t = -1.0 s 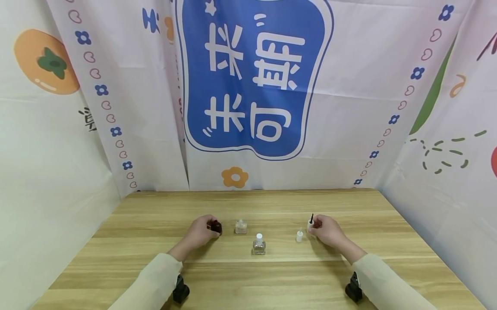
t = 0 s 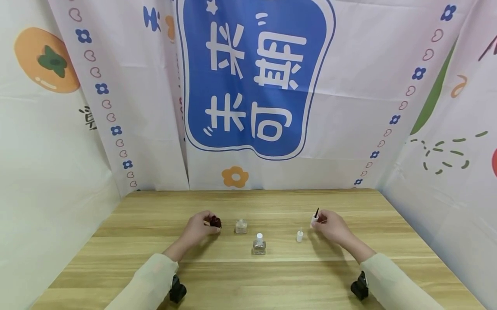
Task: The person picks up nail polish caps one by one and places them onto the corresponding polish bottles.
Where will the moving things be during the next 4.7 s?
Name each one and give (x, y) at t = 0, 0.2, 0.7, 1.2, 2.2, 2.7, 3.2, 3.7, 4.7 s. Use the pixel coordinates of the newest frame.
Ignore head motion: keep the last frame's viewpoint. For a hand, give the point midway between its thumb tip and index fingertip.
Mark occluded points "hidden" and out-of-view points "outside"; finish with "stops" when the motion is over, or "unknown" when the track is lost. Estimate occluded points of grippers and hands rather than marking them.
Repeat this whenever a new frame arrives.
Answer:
dark red nail polish bottle: (215, 222) (215, 222) (219, 221) (224, 224) (241, 232) (249, 236) (251, 239) (253, 241) (256, 245)
white cap with dark red brush: (315, 220) (315, 219) (318, 215) (316, 215) (298, 221) (294, 223) (290, 226) (283, 232) (279, 234)
left hand: (212, 226) (212, 225) (215, 224) (221, 227) (238, 235) (245, 240) (247, 242) (249, 243) (252, 248)
right hand: (307, 224) (308, 221) (310, 217) (308, 218) (288, 220) (284, 224) (278, 227) (272, 234) (269, 237)

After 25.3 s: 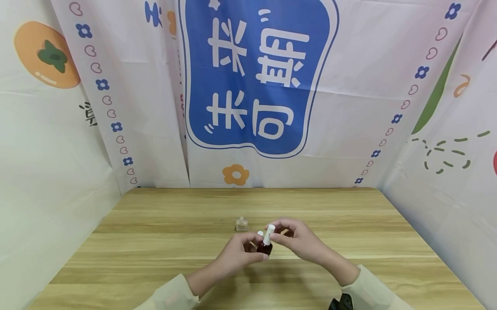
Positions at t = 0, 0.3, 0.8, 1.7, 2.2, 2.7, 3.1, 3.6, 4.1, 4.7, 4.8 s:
dark red nail polish bottle: (265, 249) (265, 249) (267, 251) (275, 250) (280, 253) (283, 256) stops
white cap with dark red brush: (269, 234) (270, 234) (271, 237) (277, 236) (283, 241) (285, 245) stops
left hand: (261, 251) (261, 252) (263, 252) (270, 251) (275, 254) (277, 257) (277, 258) (277, 259) (277, 258) stops
right hand: (261, 233) (263, 235) (264, 238) (270, 236) (275, 241) (277, 243) stops

